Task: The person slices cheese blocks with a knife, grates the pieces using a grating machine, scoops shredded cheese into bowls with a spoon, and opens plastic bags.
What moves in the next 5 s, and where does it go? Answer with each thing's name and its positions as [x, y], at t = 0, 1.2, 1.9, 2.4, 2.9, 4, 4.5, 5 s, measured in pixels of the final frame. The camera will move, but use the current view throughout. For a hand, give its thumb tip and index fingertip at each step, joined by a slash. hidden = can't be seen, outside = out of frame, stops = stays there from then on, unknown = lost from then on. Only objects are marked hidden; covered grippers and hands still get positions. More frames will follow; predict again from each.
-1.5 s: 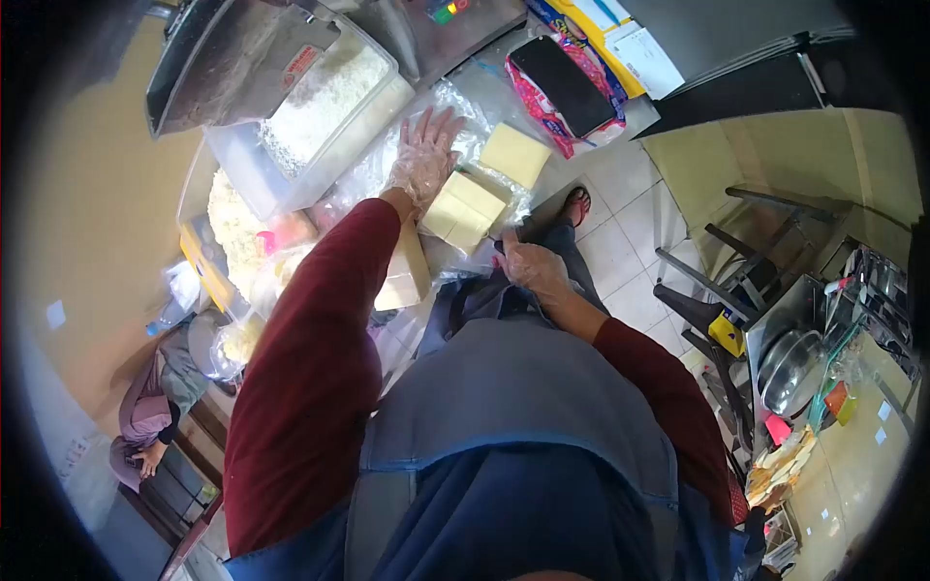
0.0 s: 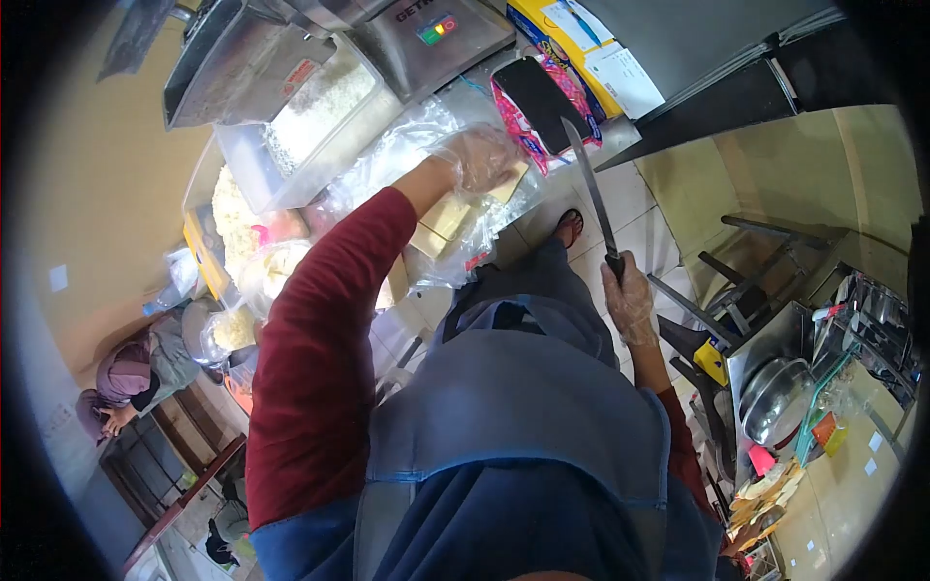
long knife with black handle: [593, 196] [553, 203] [513, 194] [496, 195] [470, 187] [497, 179] [464, 205] [437, 218]
small cheese block: [506, 177] [462, 190] [471, 165] [461, 167] [437, 170] hidden hidden hidden
scored cheese block: [442, 222] [448, 227] [450, 228] [450, 228] [450, 228] [459, 208] [446, 207] [449, 212]
left hand: [509, 172]/[518, 155] [438, 246]/[477, 186] [468, 184]/[473, 144] [461, 189]/[464, 149] [422, 189]/[429, 163] [434, 183]/[435, 165] [391, 175]/[425, 175] [378, 136]/[383, 122]
right hand: [604, 265]/[613, 265] [568, 274]/[580, 264] [533, 237]/[550, 228] [511, 239]/[532, 225] [502, 240]/[518, 227] [475, 261]/[482, 248] [489, 247]/[503, 221] [487, 267]/[500, 249]

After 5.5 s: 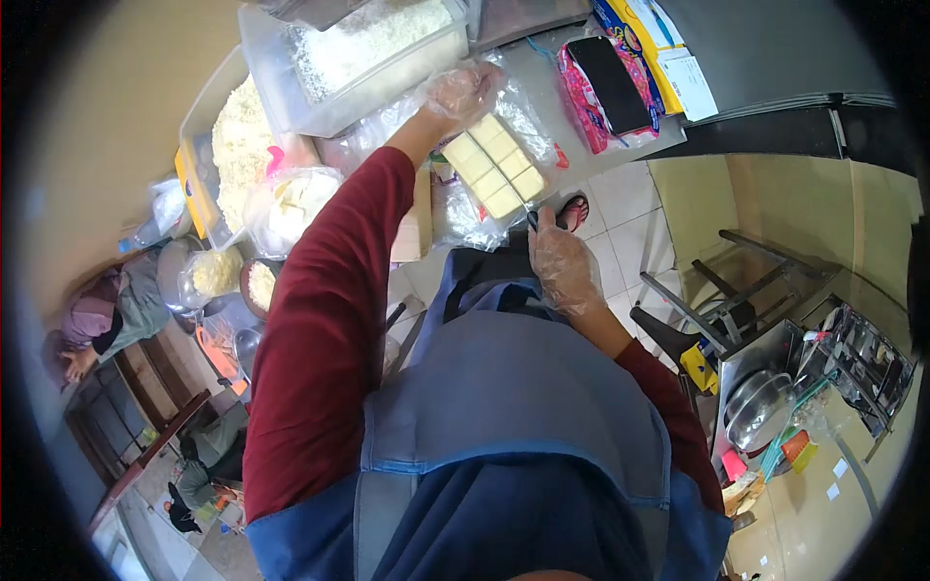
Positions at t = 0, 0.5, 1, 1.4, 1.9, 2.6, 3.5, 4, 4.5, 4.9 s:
long knife with black handle: [498, 171] [501, 175] [512, 177] [510, 183] [558, 147] [548, 125] stops
small cheese block: hidden hidden hidden hidden hidden [432, 106] outside hidden hidden hidden
left hand: [489, 83]/[497, 81] [495, 83]/[505, 77] [498, 88]/[508, 77] [490, 117]/[481, 85] [503, 145]/[485, 99] [432, 110]/[426, 87] unknown
right hand: [530, 232]/[545, 225] [530, 222]/[546, 214] [525, 221]/[544, 208] [525, 217]/[541, 212] [568, 197]/[592, 190] [571, 89]/[570, 70] unknown

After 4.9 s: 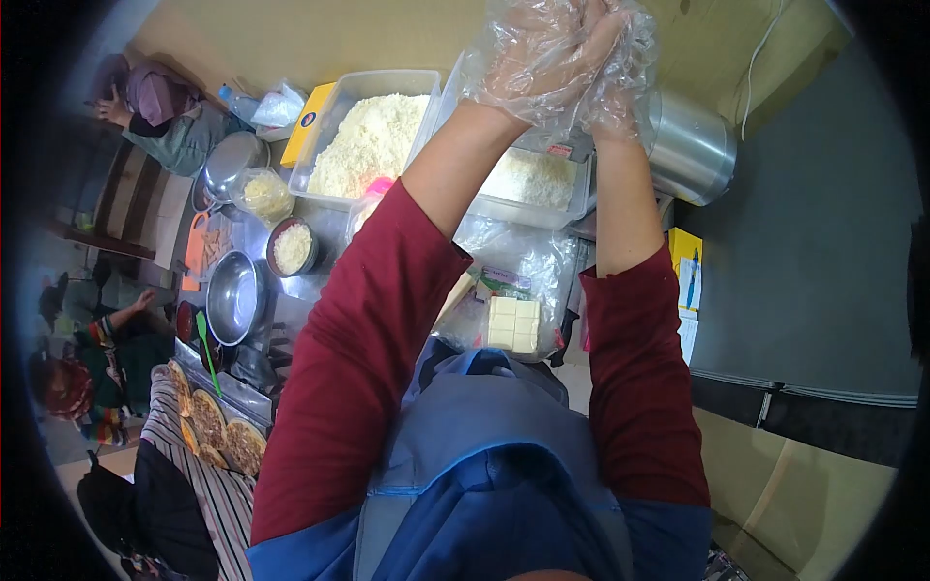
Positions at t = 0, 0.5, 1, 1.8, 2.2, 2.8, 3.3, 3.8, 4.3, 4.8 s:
cut half of cheese block: hidden hidden hidden hidden hidden hidden hidden hidden [545, 273] [572, 46]
grater pusher with metal handle: hidden hidden hidden [552, 69] [551, 61] [547, 56] [544, 53] [580, 37] [604, 12] outside
left hand: [624, 15]/outside [618, 30]/[615, 2] [604, 67]/[602, 38] [585, 124]/[578, 99] [580, 133]/[572, 105] [530, 311]/[546, 271] [536, 329]/[547, 293] [519, 302]/[528, 289] [533, 281]/[538, 246] [546, 64]/[564, 21]
right hand: [561, 26]/outside [556, 33]/[570, 9] [558, 48]/[570, 31] [566, 81]/[566, 75] [565, 91]/[559, 92] [555, 52]/[542, 82] [557, 80]/[548, 102] outside outside outside

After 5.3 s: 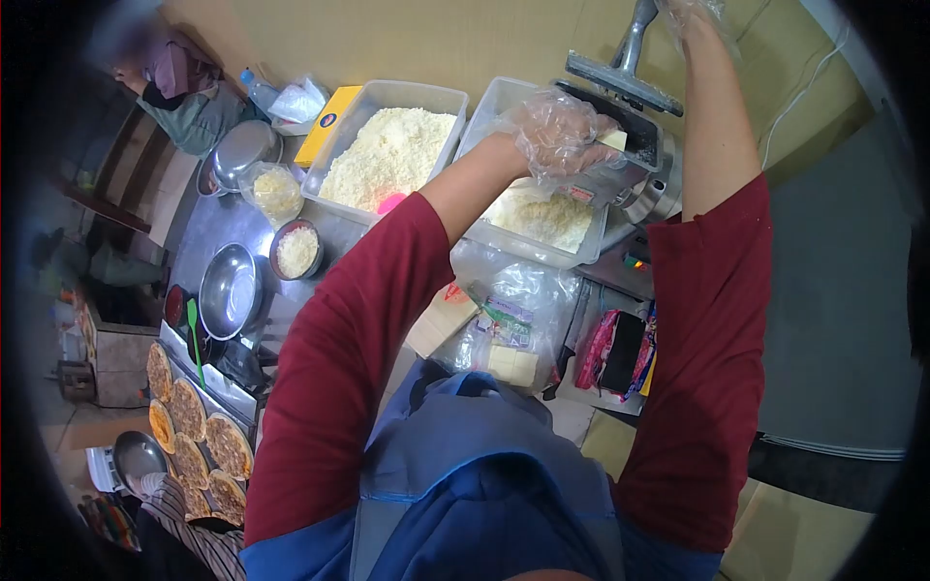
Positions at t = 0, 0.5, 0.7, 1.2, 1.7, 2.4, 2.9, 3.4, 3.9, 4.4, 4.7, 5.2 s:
grater pusher with metal handle: [629, 55] [640, 101] hidden hidden hidden hidden hidden [588, 115] [582, 115] [576, 111] [571, 109] [560, 110]
left hand: [609, 154]/[609, 127] [660, 75]/[650, 45] [702, 49]/[687, 5] unknown
right hand: outside [638, 34]/[658, 9] [624, 45]/[642, 16] [627, 90]/[644, 67] [624, 115]/[639, 99] [617, 123]/[626, 117] [614, 132]/[618, 131] [610, 147]/[608, 151] [602, 156]/[595, 167] [613, 113]/[602, 138] [606, 136]/[589, 159] [598, 154]/[585, 169]

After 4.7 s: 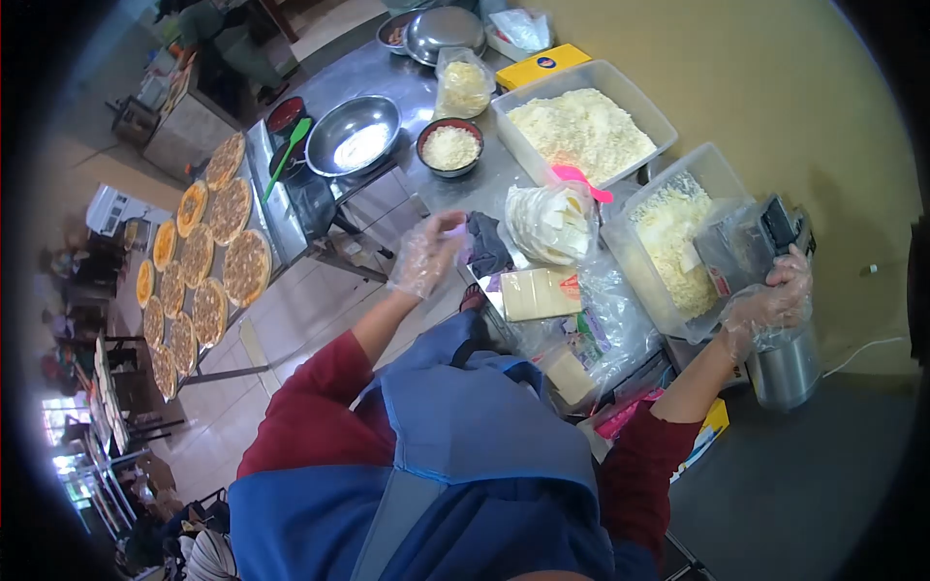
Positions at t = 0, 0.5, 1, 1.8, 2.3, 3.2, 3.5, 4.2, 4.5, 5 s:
grater pusher with metal handle: [788, 232] [788, 232] [829, 246] [856, 273] [852, 266] [835, 202] stops
empty steel mixing bowl: [353, 135] [353, 135] [354, 137] [525, 20] [539, 41] [523, 40] stops
red and black bowl: [286, 116] [286, 116] [286, 116] [286, 116] [286, 116] [286, 119] [285, 129] [256, 83] [254, 88] [329, 41]
red and black bowl of shredded cheese: [449, 147] [449, 147] [449, 147] [449, 147] [449, 147] [449, 147] [449, 147] [393, 136] [354, 134] [352, 123]
left hand: [460, 240]/[459, 215] [392, 190]/[393, 188] [358, 167]/[368, 171] [502, 29]/[510, 40] [516, 54]/[522, 63] [284, 128]/[285, 134] [291, 151]/[283, 152] [253, 103]/[257, 101] [246, 115]/[256, 106] [312, 56]/[320, 52]
right hand: [800, 272]/[776, 276] [797, 283]/[772, 282] [896, 245]/[879, 249] unknown

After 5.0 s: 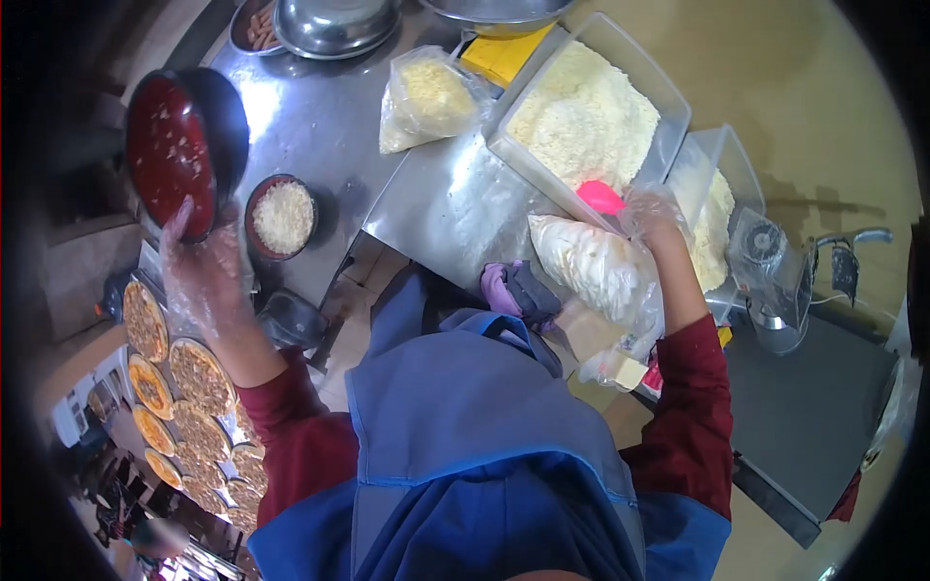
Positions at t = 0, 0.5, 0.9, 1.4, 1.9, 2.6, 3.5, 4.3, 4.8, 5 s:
red and black bowl: [186, 151] [373, 139] [408, 155] [561, 104] [574, 107] [541, 99] [512, 100] [589, 127] [538, 97] [508, 88]
pink plastic spoon: [606, 199] [640, 162] [602, 148] [625, 154] [666, 125] [605, 167] [600, 127] [646, 128] [605, 161] [574, 168]
left hand: [181, 212]/[183, 178] [336, 181]/[327, 160] [376, 182]/[358, 170] [572, 117]/[508, 65] [558, 96]/[514, 75] [538, 99]/[477, 66] [476, 95]/[444, 83] [559, 109]/[538, 101] [500, 89]/[486, 83] [471, 85]/[451, 76]
right hand: [630, 204]/[634, 204] [659, 174]/[663, 178] [602, 169]/[610, 172] [628, 166]/[624, 163] [672, 163]/[672, 144] [617, 177]/[606, 178] [611, 147]/[611, 130] [656, 177]/[659, 138] [619, 180]/[617, 164] [580, 184]/[577, 177]

